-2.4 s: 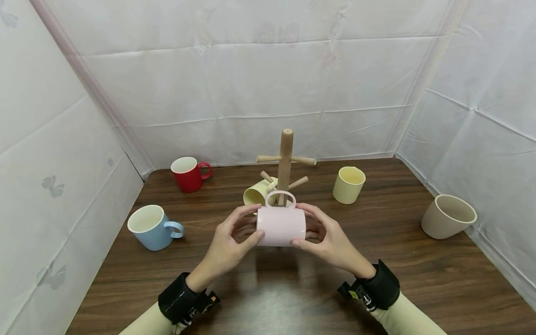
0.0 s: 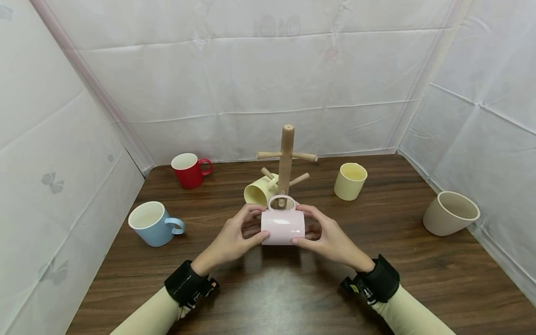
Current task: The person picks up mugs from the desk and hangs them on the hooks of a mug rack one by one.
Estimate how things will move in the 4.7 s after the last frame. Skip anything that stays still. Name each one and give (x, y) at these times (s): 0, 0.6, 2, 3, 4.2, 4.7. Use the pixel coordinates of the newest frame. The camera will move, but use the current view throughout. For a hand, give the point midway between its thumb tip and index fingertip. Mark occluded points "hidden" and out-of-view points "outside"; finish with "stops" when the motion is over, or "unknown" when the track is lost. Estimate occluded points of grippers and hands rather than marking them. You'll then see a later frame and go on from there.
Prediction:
left hand: (261, 224) (261, 223) (264, 217) (265, 215) (261, 212) (252, 197)
right hand: (287, 226) (287, 224) (288, 217) (290, 215) (290, 212) (295, 202)

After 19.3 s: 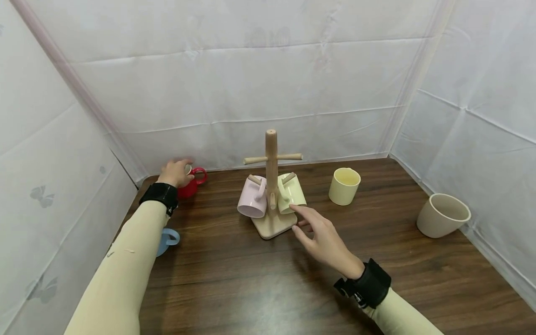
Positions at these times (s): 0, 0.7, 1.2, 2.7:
red mug: (190, 183) (190, 183) (189, 181) (208, 190)

